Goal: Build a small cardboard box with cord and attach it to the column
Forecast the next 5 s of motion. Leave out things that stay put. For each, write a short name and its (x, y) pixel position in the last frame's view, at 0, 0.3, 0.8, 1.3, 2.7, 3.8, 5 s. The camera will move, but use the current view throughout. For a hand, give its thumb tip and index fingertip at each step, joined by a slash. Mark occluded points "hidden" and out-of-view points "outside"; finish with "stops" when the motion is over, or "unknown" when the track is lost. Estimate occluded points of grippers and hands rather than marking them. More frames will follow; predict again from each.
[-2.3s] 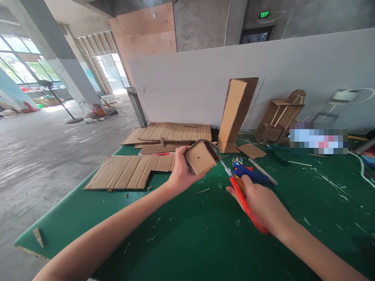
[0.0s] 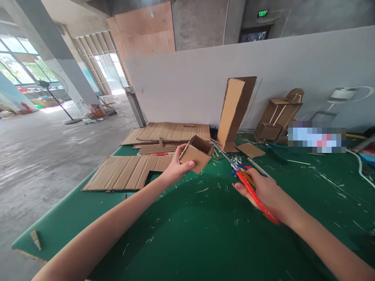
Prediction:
small cardboard box: (196, 155) (197, 156) (202, 167) (202, 167) (213, 166) stops
red and yellow scissors: (243, 176) (248, 171) (251, 169) (246, 174) (295, 164) (283, 170) (296, 171)
left hand: (193, 163)/(190, 146) (189, 156)/(191, 144) (199, 180)/(200, 150) (197, 171)/(197, 147) (193, 154)/(191, 140) (205, 166)/(213, 164) (217, 140)/(216, 136)
right hand: (236, 183)/(243, 180) (239, 176)/(251, 186) (242, 174)/(253, 180) (239, 179)/(250, 168) (289, 166)/(312, 175) (280, 173)/(280, 171) (272, 176)/(271, 180)

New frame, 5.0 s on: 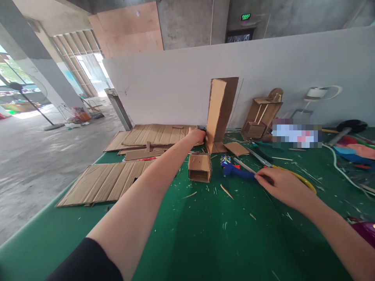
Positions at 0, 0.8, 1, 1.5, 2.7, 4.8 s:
black cord bundle: (202, 132) (200, 125) (201, 117) (187, 77) (210, 172) hidden
left hand: (205, 141)/(204, 137) (197, 108)/(200, 107) (195, 93)/(197, 90) (181, 43)/(182, 47) (192, 166)/(195, 136) (130, 154)/(123, 159)
right hand: (257, 176)/(256, 180) (255, 177)/(255, 182) (255, 177)/(255, 182) (253, 162)/(256, 145) (205, 151)/(192, 144) unknown

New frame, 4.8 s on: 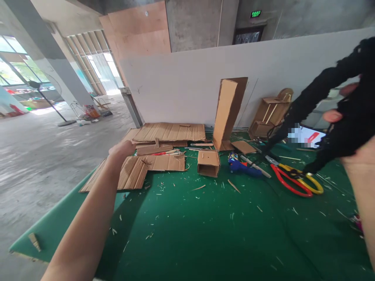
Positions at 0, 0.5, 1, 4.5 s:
black cord bundle: hidden (244, 134) (213, 147) (162, 134)
left hand: (143, 148)/(137, 152) (201, 147)/(199, 146) (213, 146)/(215, 145) (156, 122)/(164, 118)

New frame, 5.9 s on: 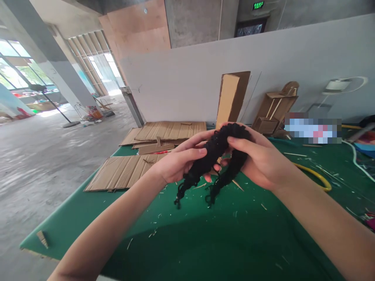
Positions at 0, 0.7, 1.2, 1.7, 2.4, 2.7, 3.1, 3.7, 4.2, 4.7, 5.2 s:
black cord bundle: (221, 144) (230, 142) (236, 136) (258, 125) (251, 145) (253, 152) (242, 162) (228, 151) (232, 149) (243, 132) (234, 160)
left hand: (209, 152)/(218, 133) (220, 163)/(222, 160) (204, 146)/(201, 151) (194, 138)/(192, 141) (173, 123)/(158, 132) (168, 119)/(154, 129) (217, 169)/(218, 159) (209, 156)/(212, 156) (205, 150)/(206, 153) (206, 155)/(203, 163) (183, 130)/(168, 138)
right hand: (227, 137)/(224, 130) (231, 126)/(238, 133) (239, 123)/(249, 127) (258, 114)/(273, 115) (254, 141)/(252, 132) (261, 154)/(264, 145) (246, 153)/(246, 145) (230, 153)/(233, 143) (221, 158)/(223, 147) (243, 125)/(244, 128) (228, 168)/(230, 162)

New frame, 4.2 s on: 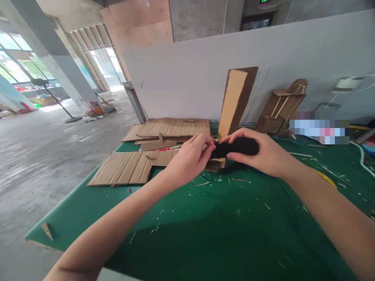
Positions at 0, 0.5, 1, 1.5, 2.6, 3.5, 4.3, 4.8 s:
black cord bundle: (239, 147) (251, 129) (242, 158) (240, 147) (246, 154) (246, 151) (244, 151) (240, 157)
left hand: (212, 147)/(212, 151) (212, 152)/(207, 160) (189, 126)/(173, 134) (199, 149)/(189, 151) (218, 164)/(217, 166) (178, 141)/(178, 142) (217, 155)/(219, 158) (211, 151)/(209, 151)
right hand: (228, 156)/(230, 144) (253, 122)/(253, 125) (235, 166)/(236, 160) (235, 155)/(236, 146) (237, 162)/(234, 153) (240, 157)/(239, 149) (235, 159)/(233, 149) (235, 163)/(231, 154)

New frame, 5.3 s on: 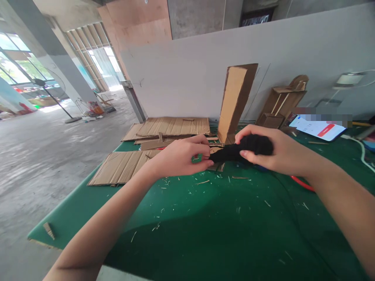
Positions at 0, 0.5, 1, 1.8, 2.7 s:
black cord bundle: (246, 147) (255, 135) (268, 120) (236, 134) (235, 142)
left hand: (210, 162)/(204, 164) (220, 183)/(208, 185) unknown
right hand: (241, 154)/(239, 146) (252, 139)/(252, 131) (260, 122)/(267, 117) (231, 137)/(242, 132) (228, 139)/(234, 139)

